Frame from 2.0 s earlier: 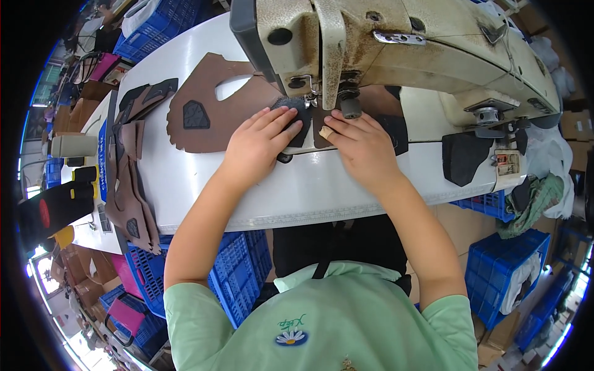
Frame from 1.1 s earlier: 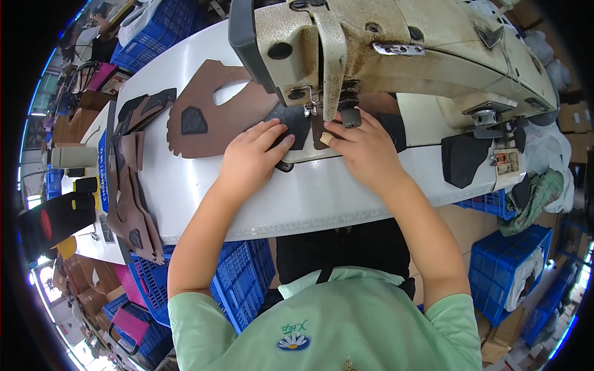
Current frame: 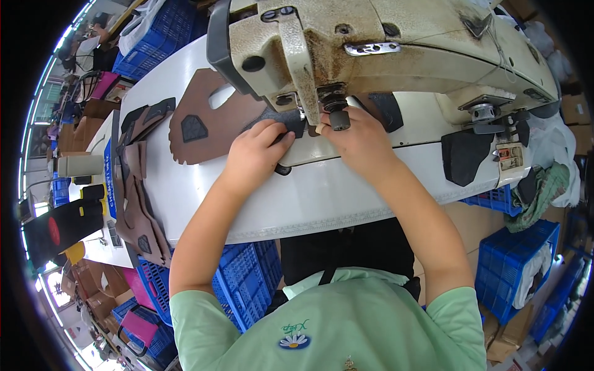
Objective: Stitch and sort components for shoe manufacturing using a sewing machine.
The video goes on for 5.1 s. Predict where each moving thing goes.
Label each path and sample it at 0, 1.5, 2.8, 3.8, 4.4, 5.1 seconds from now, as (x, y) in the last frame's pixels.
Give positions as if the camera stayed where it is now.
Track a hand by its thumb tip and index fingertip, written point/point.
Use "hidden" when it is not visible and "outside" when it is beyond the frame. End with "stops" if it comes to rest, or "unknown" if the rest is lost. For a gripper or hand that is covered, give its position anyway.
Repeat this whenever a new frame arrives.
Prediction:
brown leather shoe upper: (239, 111) (232, 103) (224, 108) (222, 111) (241, 93) (238, 88)
orange thread snips: (507, 153) (507, 153) (507, 153) (513, 158) (282, 170) (266, 144)
left hand: (281, 146)/(293, 136) (292, 119)/(294, 117) (280, 125)/(291, 116) (274, 124)/(275, 113) (298, 119)/(296, 106) (298, 113)/(296, 96)
right hand: (331, 136)/(328, 133) (332, 120)/(326, 115) (339, 142)/(331, 132) (513, 157)/(514, 152) (271, 161)/(300, 109) (263, 127)/(305, 69)

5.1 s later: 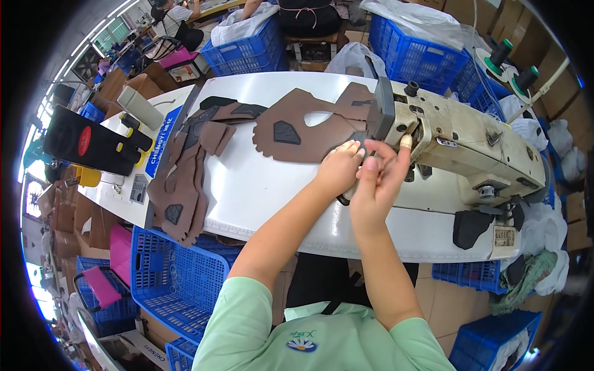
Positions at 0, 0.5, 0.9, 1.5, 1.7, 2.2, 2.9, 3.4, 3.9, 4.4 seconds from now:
brown leather shoe upper: (325, 128) (313, 103) (315, 106) (312, 105) (286, 105) (266, 117) (251, 117) (313, 63) (274, 39) (191, 188)
orange thread snips: (364, 173) (345, 193) (348, 161) (348, 203) (413, 218) (504, 238) stops
black fabric patch: hidden hidden hidden hidden hidden (520, 215) (527, 208) (528, 215) (361, 232) (348, 318)
left hand: (362, 166)/(363, 153) (335, 131)/(339, 122) (333, 130)/(338, 121) (320, 131)/(327, 121) (318, 130)/(321, 120) (316, 134)/(315, 118) (297, 121)/(297, 105) (294, 81)/(289, 77) (260, 120)/(259, 98) (372, 307)/(375, 275)
right hand: (371, 161)/(404, 139) (350, 189)/(338, 198) (359, 146)/(345, 147) (354, 204)/(351, 205) (480, 233)/(483, 224) (517, 223)/(524, 219) (520, 206)/(526, 206) (535, 206)/(536, 207) (360, 281)/(360, 196) (350, 352)/(339, 294)

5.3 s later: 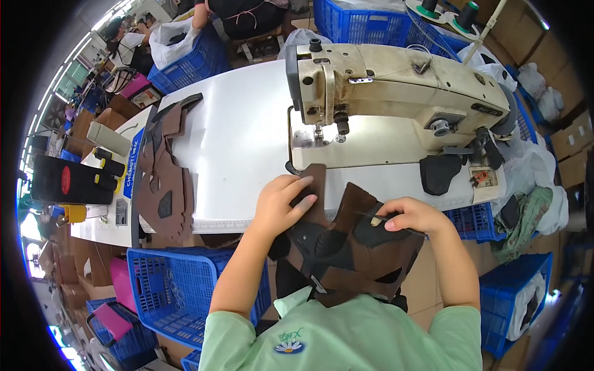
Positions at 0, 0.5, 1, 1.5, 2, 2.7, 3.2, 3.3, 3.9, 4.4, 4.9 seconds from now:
brown leather shoe upper: (342, 246) (336, 237) (335, 230) (334, 229) (333, 229) (331, 222) (328, 217) (328, 216) (330, 218) (330, 217) (327, 214)
black fabric patch: (382, 221) (343, 174) (327, 166) (330, 161) (330, 158) (328, 153) (327, 149) (327, 147) (327, 153) stops
left hand: (310, 197)/(308, 180) (314, 180)/(308, 156) (311, 177)/(313, 155) (311, 177)/(315, 155) unknown
right hand: (384, 229)/(376, 223) (335, 193)/(351, 158) (323, 176)/(334, 165) (329, 177)/(330, 160) (330, 177)/(328, 159) (329, 172)/(326, 155) (328, 167)/(326, 150) (328, 167)/(326, 150) (327, 172)/(326, 154) (327, 170)/(326, 153) (331, 177)/(330, 167)

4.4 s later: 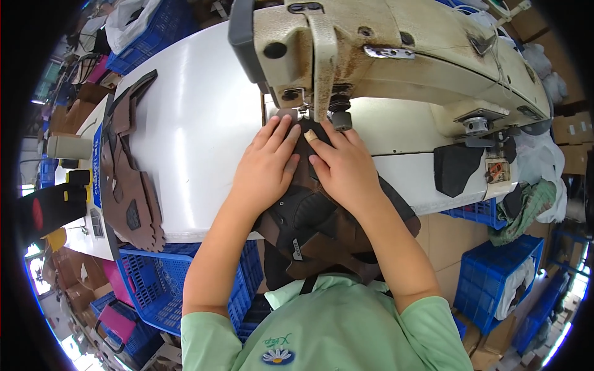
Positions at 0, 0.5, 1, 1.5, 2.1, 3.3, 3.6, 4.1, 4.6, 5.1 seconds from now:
brown leather shoe upper: (320, 221) (316, 217) (317, 215) (315, 209) (319, 196) (318, 181) (317, 182) (316, 179) (315, 170) (317, 163)
black fabric patch: (315, 137) (320, 139) (322, 138) (322, 131) (323, 123) (318, 112) (318, 114) (319, 113) (320, 107) (321, 105)
right hand: (315, 159)/(313, 137) (320, 169)/(319, 156) (318, 165)/(318, 153) (319, 171)/(321, 160) (319, 156)/(322, 146) (319, 137)/(320, 129) (319, 147)/(320, 134) (316, 149)/(319, 131) (315, 142)/(320, 119) (317, 133)/(320, 113)

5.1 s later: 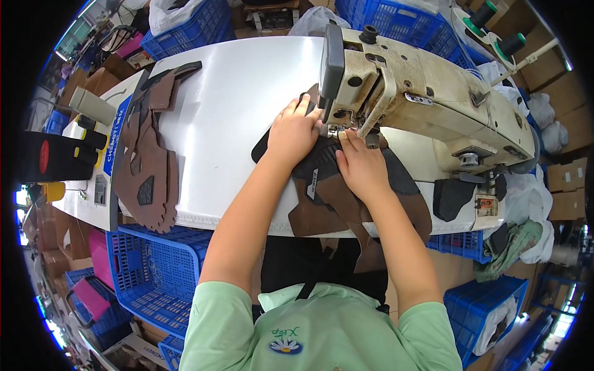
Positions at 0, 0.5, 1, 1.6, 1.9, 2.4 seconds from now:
brown leather shoe upper: (334, 179) (335, 178) (298, 168) (289, 166) (287, 164) (285, 163)
black fabric patch: (347, 130) (350, 136) (350, 138) (363, 133) stops
left hand: (316, 125)/(316, 112) (299, 144)/(291, 137) (276, 114)/(275, 99) (338, 185)/(329, 144) (336, 191)/(334, 154) (326, 186)/(334, 168)
right hand: (340, 152)/(344, 136) (350, 147)/(356, 133) (333, 164)/(343, 147) (342, 162)/(342, 150) (344, 158)/(344, 144) (346, 160)/(345, 145)

